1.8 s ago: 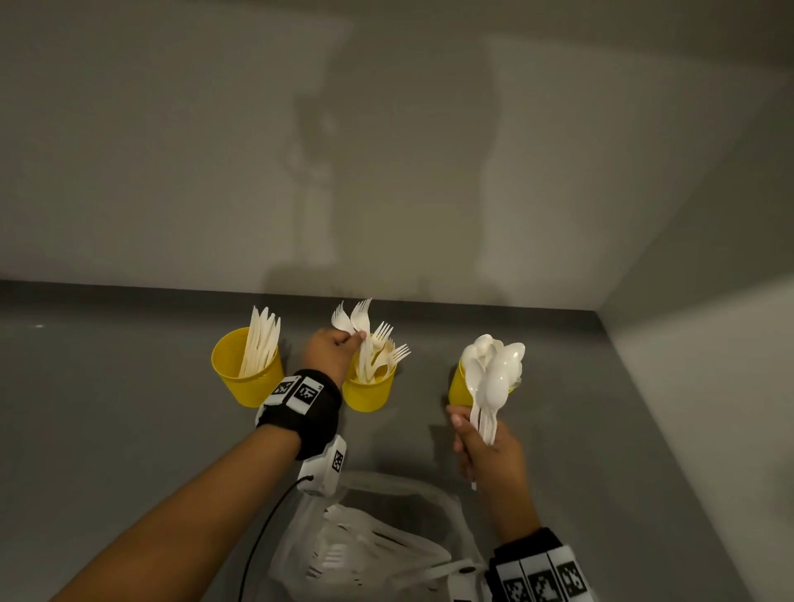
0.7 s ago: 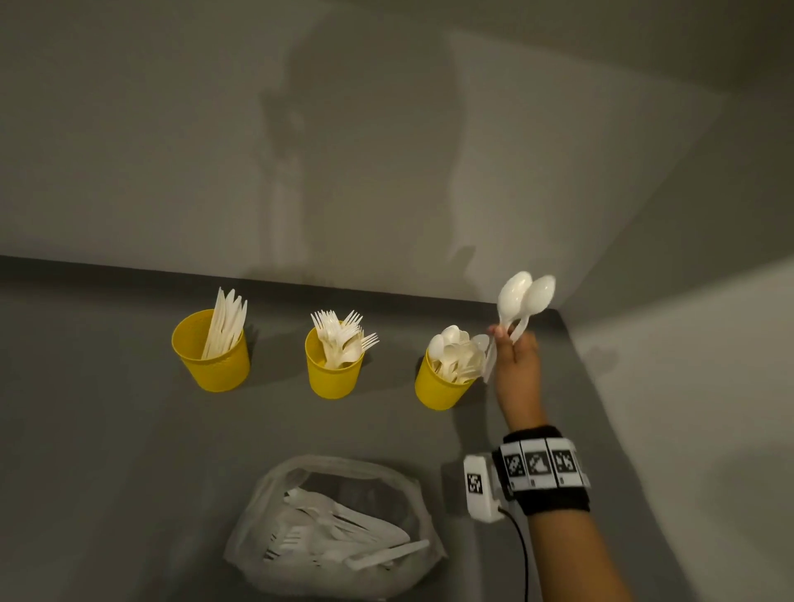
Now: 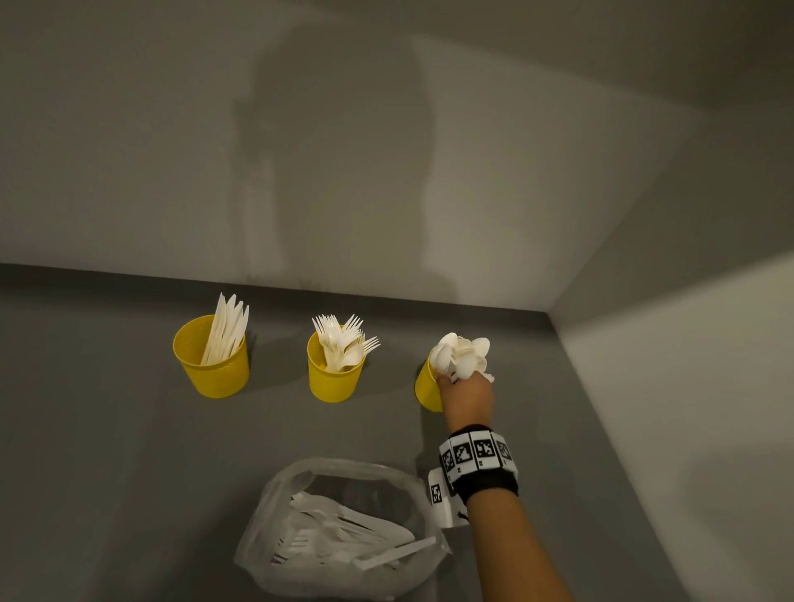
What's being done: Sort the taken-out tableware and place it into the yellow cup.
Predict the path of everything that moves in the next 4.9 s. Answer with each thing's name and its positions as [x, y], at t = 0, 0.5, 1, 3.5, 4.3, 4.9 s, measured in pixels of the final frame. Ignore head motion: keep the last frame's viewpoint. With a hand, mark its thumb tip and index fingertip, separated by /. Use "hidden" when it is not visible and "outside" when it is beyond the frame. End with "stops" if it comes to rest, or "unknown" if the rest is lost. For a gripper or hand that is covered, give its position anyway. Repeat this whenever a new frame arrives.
clear plastic bag: [341, 530] [341, 530] [341, 530] [341, 530] [324, 524] [312, 529]
bunch of white plastic forks and knives: hidden hidden hidden hidden [326, 523] [394, 442]

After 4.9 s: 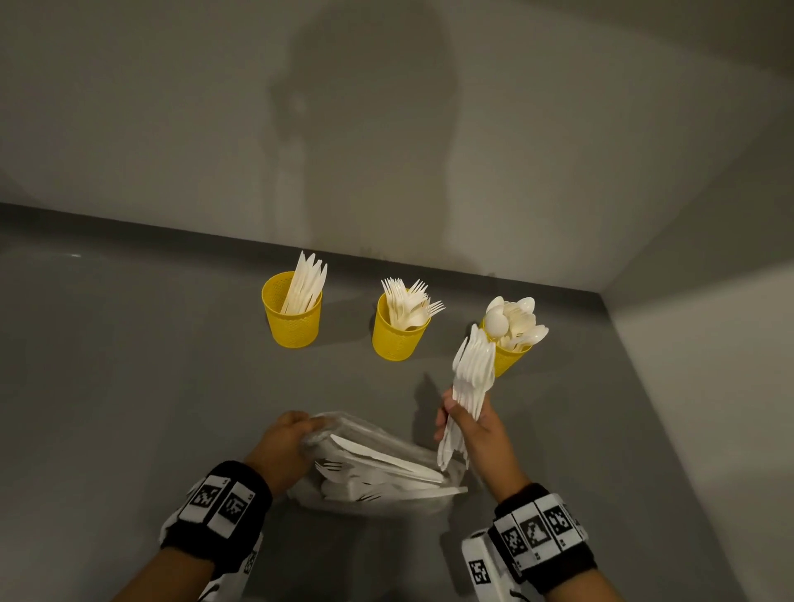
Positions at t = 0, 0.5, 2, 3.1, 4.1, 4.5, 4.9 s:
bunch of white plastic forks and knives: [468, 391] [447, 370] [433, 350] [446, 348] [497, 364] [496, 353] [462, 364]
small bunch of white plastic forks: hidden hidden [402, 360] [416, 360] [400, 266] [402, 301] hidden
left hand: [316, 454]/[330, 424] [416, 381]/[418, 377] [428, 340]/[430, 347] [425, 345]/[432, 340] [411, 265]/[408, 276] [404, 310]/[387, 280] [440, 353]/[441, 359]
right hand: [447, 399]/[445, 401] [413, 385]/[409, 385] [429, 359]/[422, 333] [424, 363]/[435, 328] [481, 357]/[484, 349] [476, 355]/[474, 361] [423, 385]/[438, 379]

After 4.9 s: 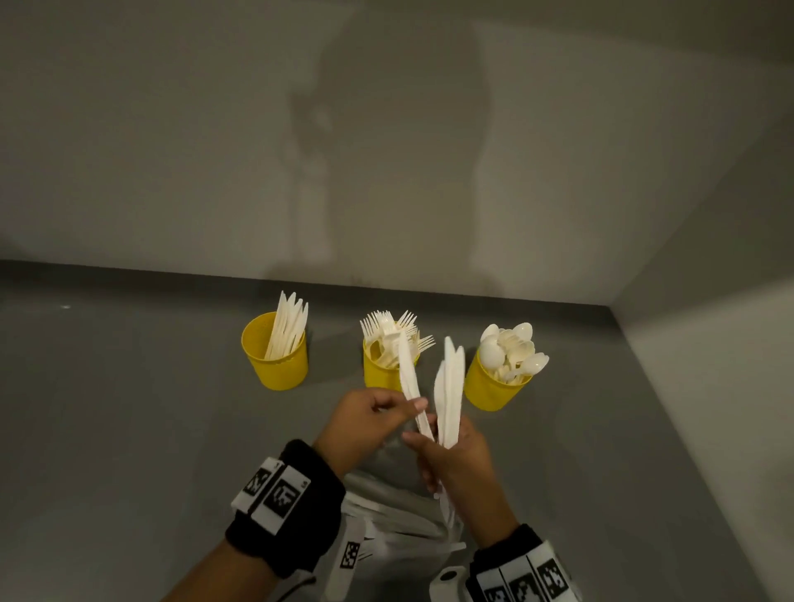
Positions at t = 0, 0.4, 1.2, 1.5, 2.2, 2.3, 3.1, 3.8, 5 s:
bunch of white plastic forks and knives: [448, 410] [414, 418] [399, 401] [403, 399] [376, 392] [374, 396] hidden hidden hidden
pair of white plastic knives: [414, 395] [364, 395] [268, 327] hidden hidden hidden hidden hidden hidden
small bunch of white plastic knives: hidden hidden hidden hidden [357, 390] [359, 391] [253, 287] hidden hidden
white plastic fork: hidden hidden hidden hidden [384, 400] [384, 405] [424, 405] [392, 346] hidden
left hand: [421, 400]/[422, 407] [374, 406]/[374, 417] [275, 329]/[264, 323] [253, 330]/[248, 324] [379, 397]/[383, 391] [375, 396]/[382, 390] [255, 288]/[261, 288] [251, 424]/[255, 416] unknown
right hand: [405, 436]/[421, 429] [371, 435]/[392, 441] [394, 402]/[389, 418] [406, 404]/[391, 413] [372, 412]/[367, 404] [370, 414]/[365, 402] [415, 412]/[409, 404] [386, 346]/[400, 341] unknown

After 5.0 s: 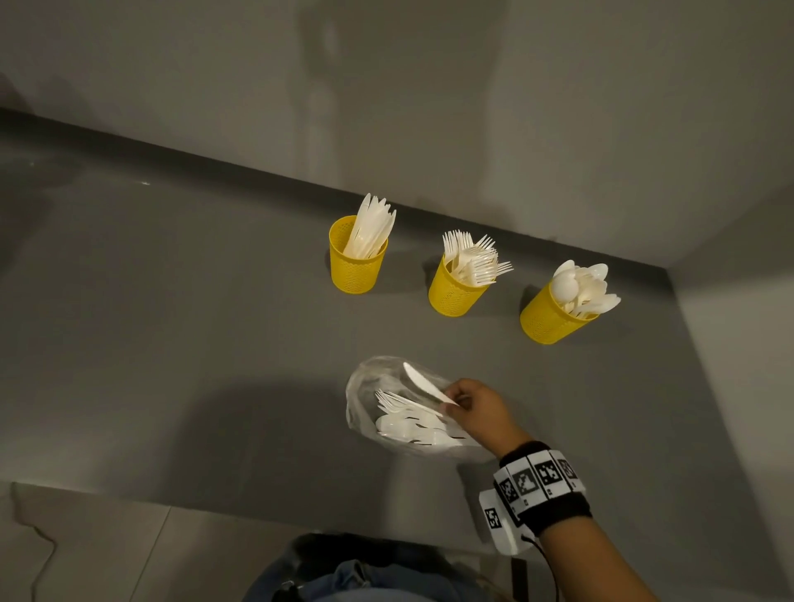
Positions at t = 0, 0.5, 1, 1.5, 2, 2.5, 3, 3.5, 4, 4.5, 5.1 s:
clear plastic bag: [416, 408] [416, 408] [434, 402] [429, 409] [429, 407] [525, 380] stops
bunch of mixed white plastic cutlery: hidden [419, 420] [421, 420] [432, 401] [556, 368] [526, 360] [567, 342] [569, 342] [594, 333] [558, 333] [560, 335]
white plastic fork: hidden hidden hidden hidden hidden hidden hidden [507, 308] [474, 251] hidden hidden
white plastic fork: hidden hidden hidden hidden hidden hidden hidden [553, 282] [577, 276] [547, 272] [466, 220]
white plastic fork: hidden hidden hidden hidden [592, 367] [568, 364] [598, 358] [605, 351] [632, 350] [597, 341] [594, 342]

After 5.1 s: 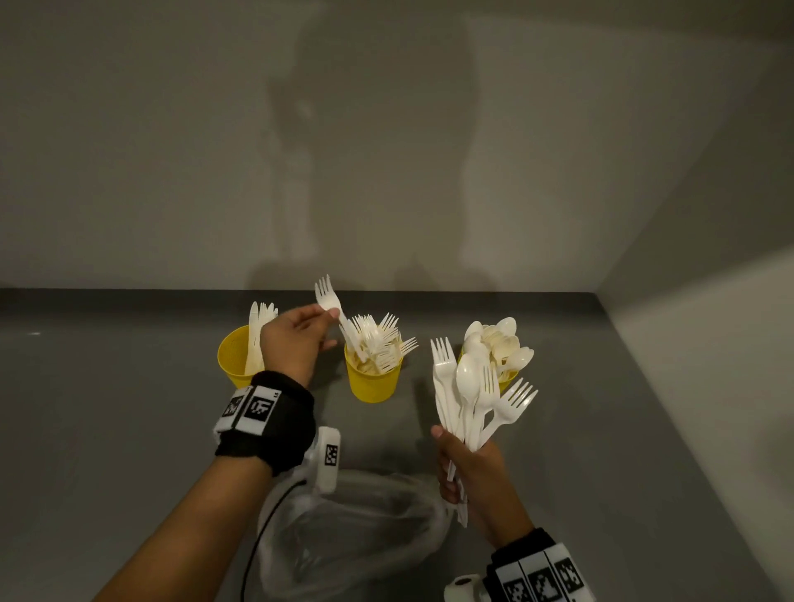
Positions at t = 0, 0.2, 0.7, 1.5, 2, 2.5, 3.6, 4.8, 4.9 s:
bunch of mixed white plastic cutlery: [468, 416] [465, 412] [448, 413] [455, 405] [443, 381] [469, 383] [482, 399] [561, 445] [562, 446]
white plastic fork: [340, 317] [354, 335] hidden hidden hidden hidden hidden hidden hidden
white plastic fork: [448, 384] [446, 379] [425, 380] [365, 345] hidden hidden hidden hidden hidden
white plastic fork: [496, 422] [493, 419] [476, 417] [482, 410] [452, 394] [420, 377] [366, 345] hidden hidden
white plastic spoon: hidden hidden hidden hidden hidden [423, 362] [412, 433] [495, 332] [501, 328]
left hand: [335, 311]/[328, 307] [355, 333]/[345, 326] [428, 383]/[419, 377] [371, 352]/[342, 310] [475, 413]/[442, 396] [434, 378]/[426, 382] [378, 367]/[355, 339] [484, 341]/[479, 333] [491, 337]/[485, 331]
right hand: [434, 428]/[446, 457] [430, 425]/[439, 430] [411, 428]/[421, 450] [426, 414]/[434, 441] [448, 390]/[414, 409] [453, 409]/[454, 379] [465, 417]/[464, 411] [546, 454]/[537, 452] [547, 453]/[539, 451]

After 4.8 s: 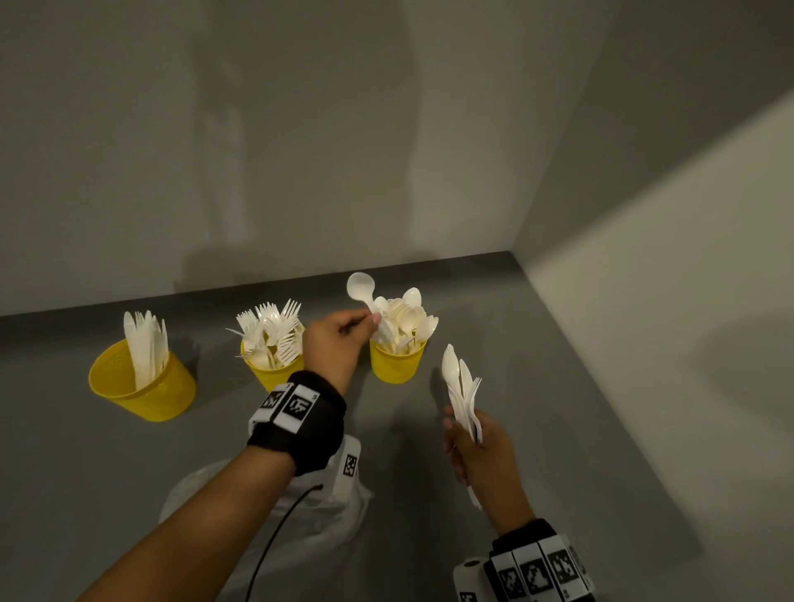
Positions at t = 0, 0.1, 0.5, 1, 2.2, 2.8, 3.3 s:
bunch of mixed white plastic cutlery: [464, 407] [464, 407] [452, 399] [360, 396] [357, 390] [466, 400] [452, 404]
left hand: [376, 317]/[373, 310] [385, 312]/[381, 306] [407, 356]/[399, 349] [370, 418]/[374, 434] [348, 389]/[338, 403] [358, 305]/[354, 307] [392, 366]/[367, 359]
right hand: [450, 418]/[442, 418] [450, 417]/[444, 417] [436, 419]/[444, 424] [362, 427]/[351, 404] [343, 418]/[347, 410] [461, 405]/[440, 409] [445, 409]/[433, 407]

